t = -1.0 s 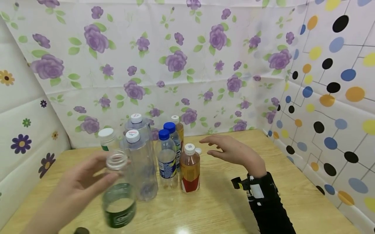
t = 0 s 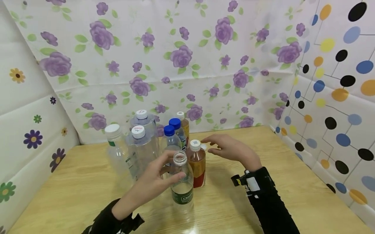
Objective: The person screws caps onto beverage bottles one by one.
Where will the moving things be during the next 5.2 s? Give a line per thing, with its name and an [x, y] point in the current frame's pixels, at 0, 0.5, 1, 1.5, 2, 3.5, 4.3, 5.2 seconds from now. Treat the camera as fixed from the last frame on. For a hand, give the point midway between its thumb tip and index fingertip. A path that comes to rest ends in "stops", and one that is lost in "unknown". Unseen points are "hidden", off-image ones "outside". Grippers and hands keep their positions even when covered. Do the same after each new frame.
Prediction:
white bottle cap with green logo: [203, 147] [204, 140] [205, 132] [206, 125] [176, 149] [176, 156] stops
right hand: [202, 145] [197, 145] [197, 151] [200, 126] [175, 151] [174, 154] [172, 158] [173, 157]

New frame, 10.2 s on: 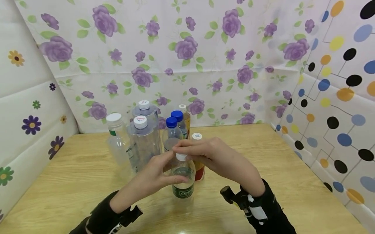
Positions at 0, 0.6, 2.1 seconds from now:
clear plastic bottle with dark green label: [183, 181] [183, 180] [81, 135]
white bottle cap with green logo: [182, 155] [181, 153] [62, 106]
left hand: [185, 161] [185, 163] [78, 116]
right hand: [180, 154] [176, 153] [209, 135]

